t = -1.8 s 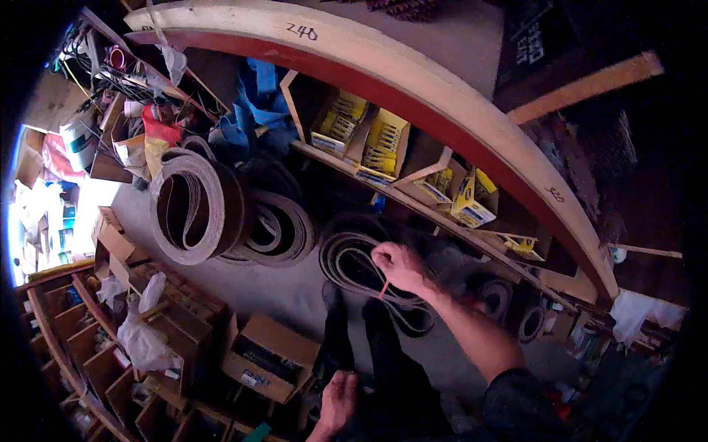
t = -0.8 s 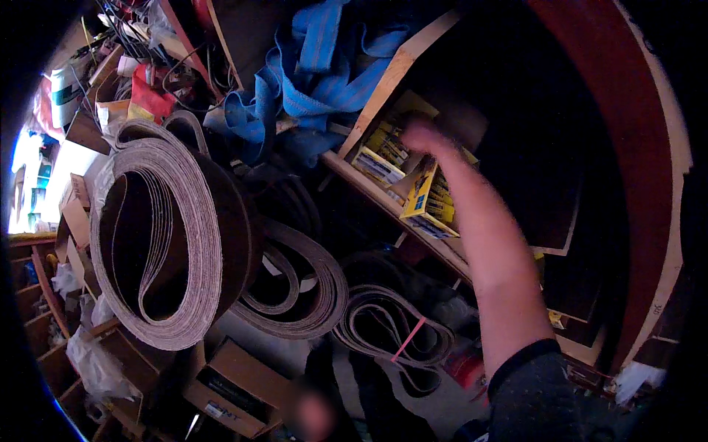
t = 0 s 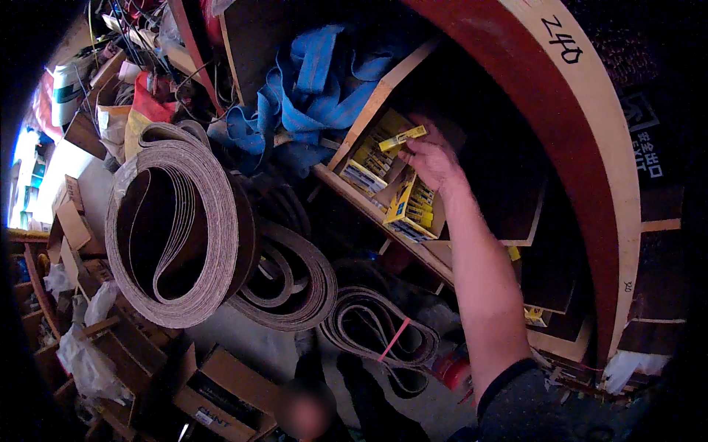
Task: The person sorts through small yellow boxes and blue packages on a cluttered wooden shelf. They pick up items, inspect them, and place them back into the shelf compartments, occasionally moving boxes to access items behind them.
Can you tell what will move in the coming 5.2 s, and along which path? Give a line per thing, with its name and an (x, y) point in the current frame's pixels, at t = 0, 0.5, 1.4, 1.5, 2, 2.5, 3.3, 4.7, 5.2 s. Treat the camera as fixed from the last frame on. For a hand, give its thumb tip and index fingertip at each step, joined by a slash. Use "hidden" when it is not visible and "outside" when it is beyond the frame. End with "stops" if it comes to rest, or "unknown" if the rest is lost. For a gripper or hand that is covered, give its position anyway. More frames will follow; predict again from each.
slim yellow and white pack: (403, 137) (409, 158) (408, 152) (401, 144) hidden hidden hidden hidden hidden
bundle of slim yellow packs: hidden hidden hidden hidden hidden hidden (515, 249) (513, 239) (537, 251)
left hand: (312, 403)/(302, 395) (310, 403)/(302, 396) (310, 405)/(301, 396) (309, 405)/(299, 396) (300, 401)/(290, 392) (307, 415)/(287, 392) (315, 406)/(305, 400) stops
right hand: (410, 139)/(411, 118) (421, 167)/(429, 148) (411, 147)/(416, 126) (408, 140)/(414, 121) (413, 282)/(410, 275) (494, 237)/(488, 225) (523, 250)/(529, 231) (517, 242)/(523, 224) (552, 237)/(562, 222)

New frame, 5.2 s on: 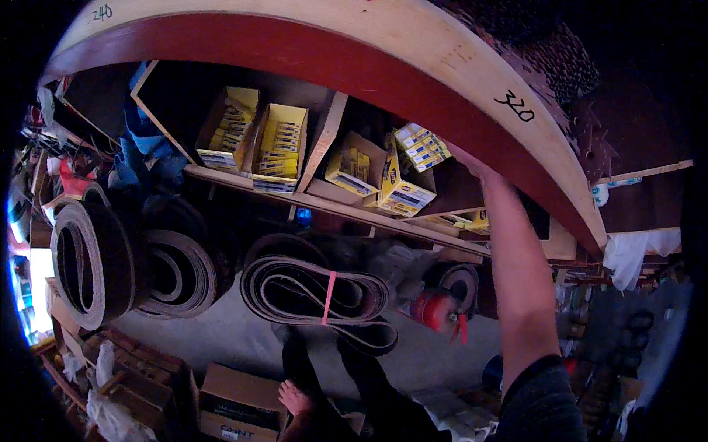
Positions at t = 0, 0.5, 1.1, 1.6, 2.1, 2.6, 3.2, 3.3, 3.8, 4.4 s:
bundle of slim yellow packs: (423, 146) (422, 143) (399, 148) (404, 152) stops
small open yellow carton of packs: (355, 166) (355, 166) (355, 166) (352, 162) (369, 131) (380, 126) (404, 121) (406, 120) (409, 123) (365, 151)
right hand: (437, 122)/(448, 102) (431, 130)/(435, 112) (410, 154)/(406, 139) (355, 186)/(352, 182) (386, 144)/(382, 134) (396, 154)/(386, 144) (423, 146)/(417, 132) (424, 145)/(418, 133) (425, 146)/(419, 135) (382, 187)/(374, 180)

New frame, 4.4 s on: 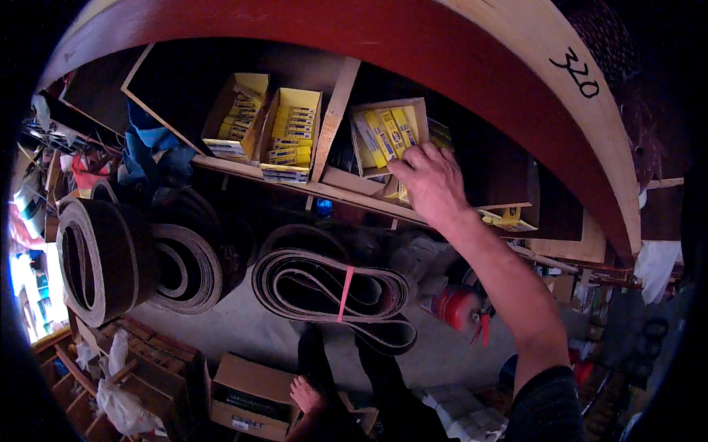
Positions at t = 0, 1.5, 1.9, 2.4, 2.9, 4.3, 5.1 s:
small open yellow carton of packs: (389, 137) (401, 161) (329, 295) (273, 434) outside outside outside
left hand: (312, 383)/(303, 380) (313, 382)/(303, 381) (316, 341)/(299, 330) (330, 410)/(292, 400) outside/(274, 433) outside outside/(296, 437)
right hand: (408, 177)/(399, 169) (423, 206)/(412, 197) (381, 322)/(372, 313) (331, 399)/(295, 370) (322, 438)/(264, 415) outside/(506, 414) outside/(423, 439)

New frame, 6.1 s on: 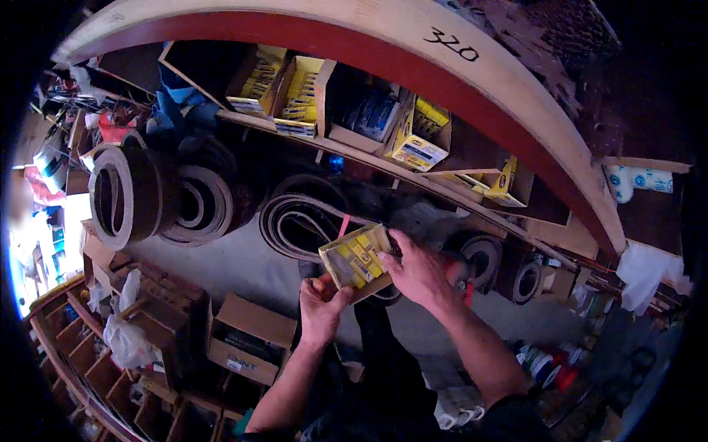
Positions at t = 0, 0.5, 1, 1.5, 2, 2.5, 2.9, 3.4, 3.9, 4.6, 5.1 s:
small open yellow carton of packs: (361, 263) (319, 264) (338, 261) (328, 269) (330, 281) (323, 284) (322, 286) (322, 286) (325, 270) (328, 277) (319, 278)
blue blister pack of two bits: (377, 115) (377, 115) (412, 99) (391, 133) (401, 141) (399, 144) (393, 146) (389, 145) (411, 167) (370, 128) (357, 105)
left hand: (349, 290)/(323, 286) (309, 288)/(291, 288) (307, 290)/(292, 290) (317, 293)/(298, 291) (319, 310)/(296, 306) (313, 314)/(289, 311) (313, 315)/(291, 313) (312, 314)/(289, 312) (313, 297)/(295, 298) (317, 300)/(303, 301) (312, 299)/(296, 301)
right hand: (387, 252)/(393, 233) (368, 133)/(374, 129) (372, 124)/(379, 121) (394, 155)/(389, 154) (406, 170)/(400, 165) (406, 182)/(400, 180) (403, 185)/(398, 186) (402, 184)/(399, 186) (424, 199)/(420, 199) (364, 149)/(364, 151) (350, 124)/(355, 123)

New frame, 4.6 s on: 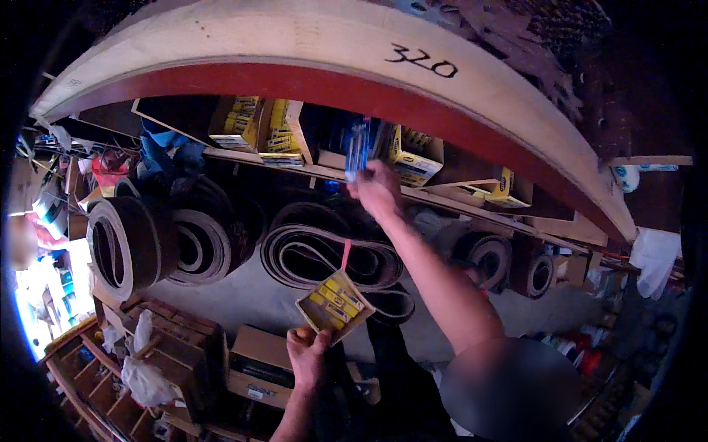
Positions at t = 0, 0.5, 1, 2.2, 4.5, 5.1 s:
small open yellow carton of packs: (334, 307) (322, 304) (317, 295) (325, 303) (308, 289) (322, 302)
blue blister pack of two bits: (357, 149) (343, 127) hidden hidden hidden hidden
left hand: (326, 332)/(312, 334) (321, 331)/(305, 334) (317, 325)/(301, 327) (323, 331)/(307, 333) (312, 321)/(295, 324) (324, 329)/(304, 331)
right hand: (355, 171)/(355, 173) (337, 147)/(343, 145) (366, 105)/(373, 102) (368, 114)/(368, 111) (373, 92)/(380, 86) (373, 141)/(356, 134)

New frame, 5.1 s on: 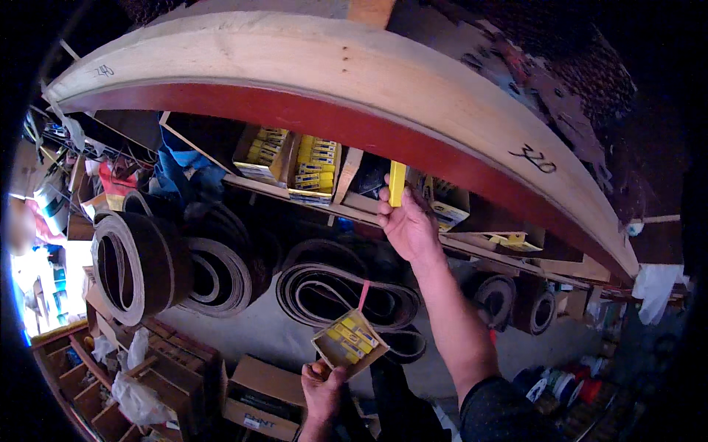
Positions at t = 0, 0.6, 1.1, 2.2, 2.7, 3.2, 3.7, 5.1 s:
small open yellow carton of packs: (350, 345) (356, 361) (353, 360) (380, 238) (394, 146) (399, 133) (398, 135) hidden
slim yellow pack: (397, 183) (436, 206) (384, 204) hidden hidden hidden hidden hidden
left hand: (343, 369)/(322, 370) (348, 381)/(327, 382) (342, 380)/(324, 381) (329, 332)/(319, 338) (331, 396)/(316, 395) (330, 389)/(318, 385) (330, 384)/(318, 382) (328, 382)/(318, 381)
right hand: (409, 189)/(391, 180) (440, 225)/(428, 220) (396, 221)/(390, 222) (401, 254)/(399, 247) (407, 142)/(402, 141) (399, 147)/(400, 148) (388, 191)/(393, 186) (370, 190)/(377, 181)

